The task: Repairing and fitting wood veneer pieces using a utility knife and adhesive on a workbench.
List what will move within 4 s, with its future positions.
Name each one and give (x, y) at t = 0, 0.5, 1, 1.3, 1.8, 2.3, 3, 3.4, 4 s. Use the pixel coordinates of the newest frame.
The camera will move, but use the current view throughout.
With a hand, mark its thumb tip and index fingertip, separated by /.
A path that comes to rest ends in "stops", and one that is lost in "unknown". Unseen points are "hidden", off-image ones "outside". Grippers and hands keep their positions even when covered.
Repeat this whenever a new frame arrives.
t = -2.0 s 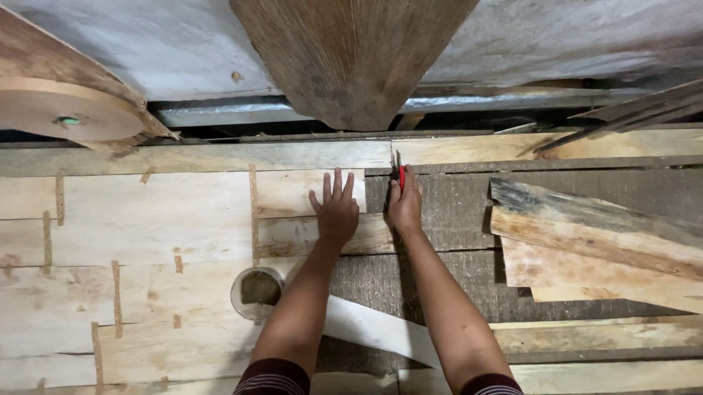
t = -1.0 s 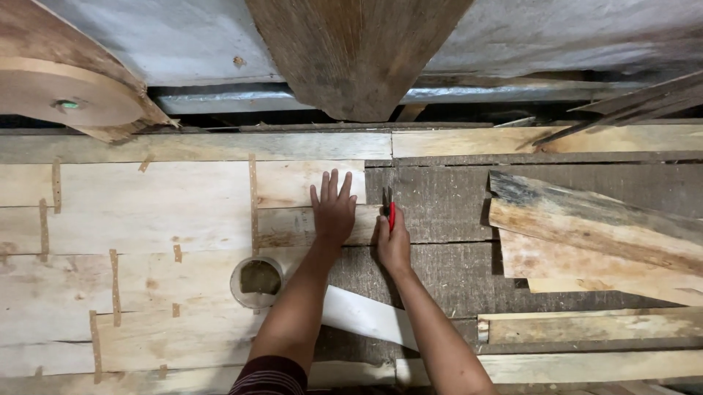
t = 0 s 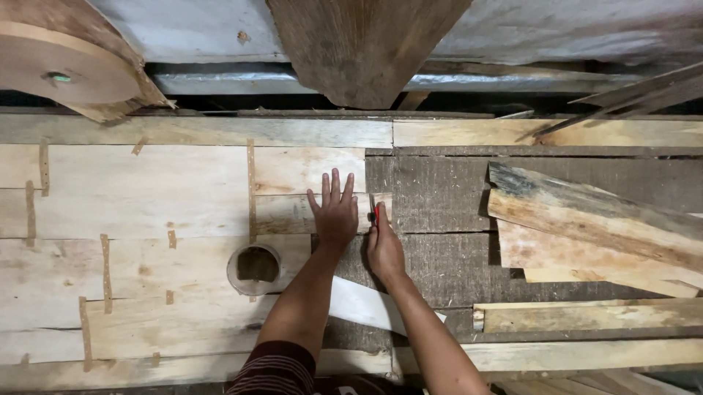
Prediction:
red utility knife: (376, 215) (369, 217) (369, 215) (369, 214) (368, 214) (368, 215) (368, 215) (367, 216) (367, 227)
right hand: (374, 226)/(383, 200) (370, 224)/(380, 200) (369, 225)/(380, 198) (367, 229)/(379, 199) (368, 224)/(378, 198) (368, 227)/(378, 200) (368, 227)/(378, 201) (367, 228)/(378, 202) (366, 240)/(378, 213)

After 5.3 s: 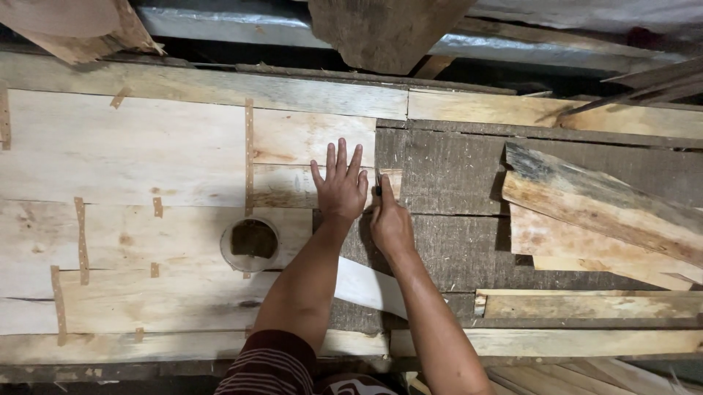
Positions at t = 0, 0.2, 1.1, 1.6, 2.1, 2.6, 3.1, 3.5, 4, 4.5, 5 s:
red utility knife: (378, 190) (377, 190) (374, 189) (373, 207) (381, 221) (380, 189) (377, 189) (373, 191) (376, 224) (385, 207) (380, 176)
small rectangular veneer offcut: (393, 185) (393, 185) (393, 185) (393, 185) (393, 185) (393, 185) (393, 185) (393, 185) (393, 185) (412, 203) (412, 200)
right hand: (381, 201)/(389, 175) (380, 201)/(390, 176) (370, 203)/(385, 175) (370, 227)/(385, 195) (382, 245)/(393, 212) (381, 203)/(392, 174) (377, 205)/(391, 175) (373, 203)/(386, 177) (379, 242)/(386, 211) (388, 223)/(397, 193) (379, 187)/(391, 163)

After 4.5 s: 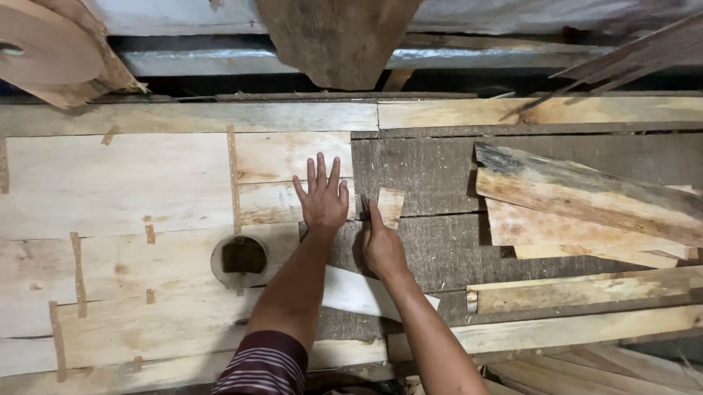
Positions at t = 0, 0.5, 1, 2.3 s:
red utility knife: (366, 213) (357, 185) (353, 187) (400, 193)
right hand: (370, 228)/(375, 199) (358, 195)/(367, 171) (352, 194)/(363, 170) (383, 205)/(403, 203)

